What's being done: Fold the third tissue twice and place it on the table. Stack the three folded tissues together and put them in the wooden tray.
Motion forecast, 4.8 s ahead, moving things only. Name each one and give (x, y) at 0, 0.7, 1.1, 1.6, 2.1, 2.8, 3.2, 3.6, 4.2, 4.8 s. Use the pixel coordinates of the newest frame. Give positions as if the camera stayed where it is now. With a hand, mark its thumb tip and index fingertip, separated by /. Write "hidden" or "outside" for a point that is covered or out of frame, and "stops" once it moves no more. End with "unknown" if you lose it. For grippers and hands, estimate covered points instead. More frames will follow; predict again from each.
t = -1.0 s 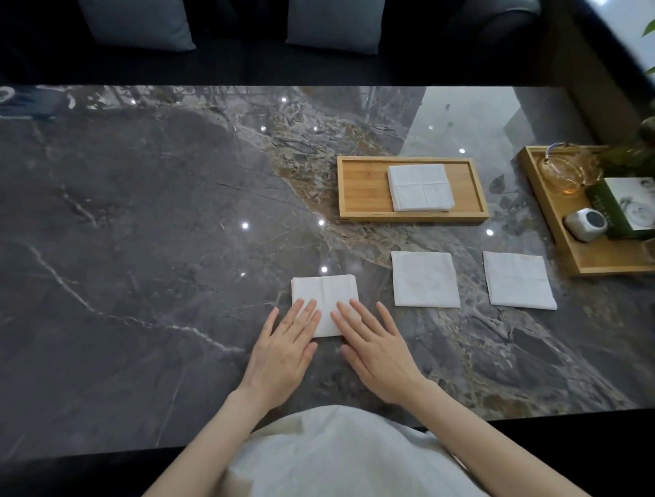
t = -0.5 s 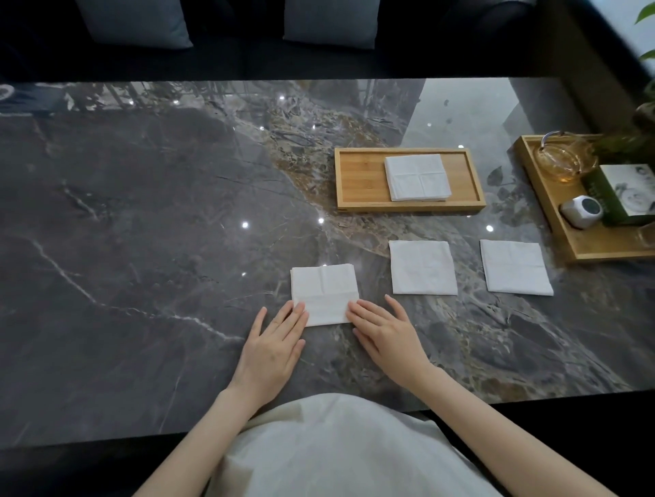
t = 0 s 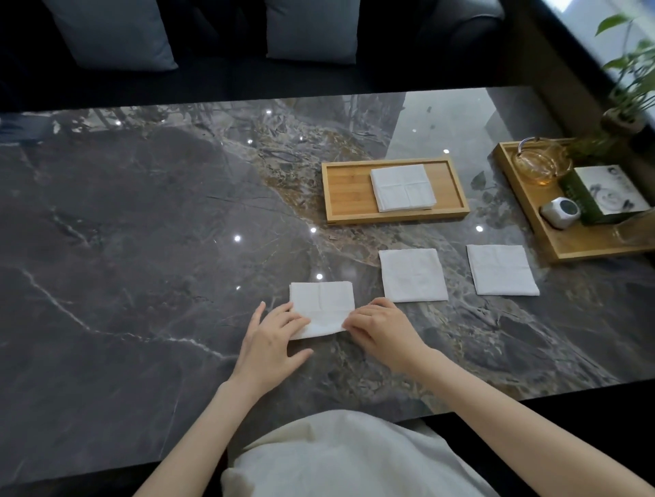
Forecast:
folded white tissue: (322, 308) (405, 299) (421, 271) (415, 271) (415, 272) (440, 268) (508, 258) (508, 265) stops
folded white tissue: (412, 275) (412, 275) hidden hidden hidden (430, 276) (493, 267) (494, 273) hidden hidden
left hand: (309, 351)/(305, 326) (384, 279)/(384, 278) (390, 266)/(387, 265) (385, 260)/(379, 261) (390, 263)/(380, 239) (415, 260)/(410, 254) (487, 255)/(477, 246) (481, 258)/(477, 255) (481, 257)/(473, 258) (479, 255)/(469, 238)
right hand: (348, 329)/(346, 334) (429, 293)/(428, 295) (438, 261)/(440, 266) (432, 260)/(437, 265) (433, 270)/(433, 247) (456, 265)/(458, 257) (521, 254)/(516, 249) (523, 261)/(518, 259) (525, 258)/(525, 262) (516, 257)/(509, 239)

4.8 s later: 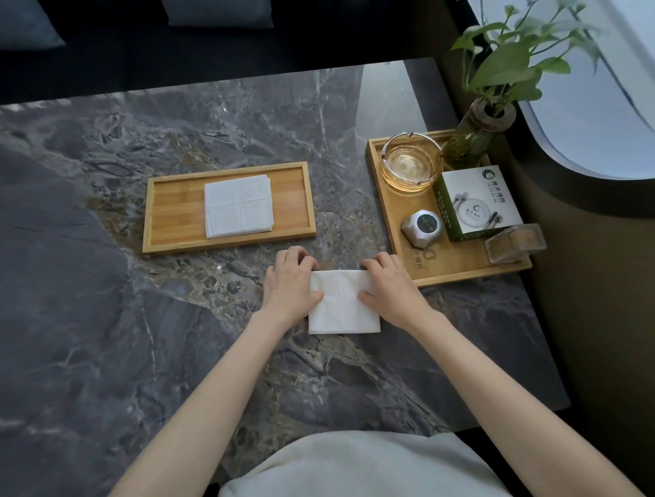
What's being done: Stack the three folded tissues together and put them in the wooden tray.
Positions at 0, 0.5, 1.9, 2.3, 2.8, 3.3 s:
folded white tissue: (344, 301) (340, 307) (232, 198) (224, 193) (230, 199) (217, 197)
left hand: (319, 286)/(314, 264) (319, 293)/(316, 289) (219, 193)/(216, 195) (206, 181)/(206, 167) (233, 210)/(223, 182) (190, 160)/(198, 147)
right hand: (361, 287)/(361, 263) (356, 293)/(364, 292) (254, 189)/(258, 195) (268, 179)/(268, 173) (247, 209)/(252, 180) (299, 146)/(286, 129)

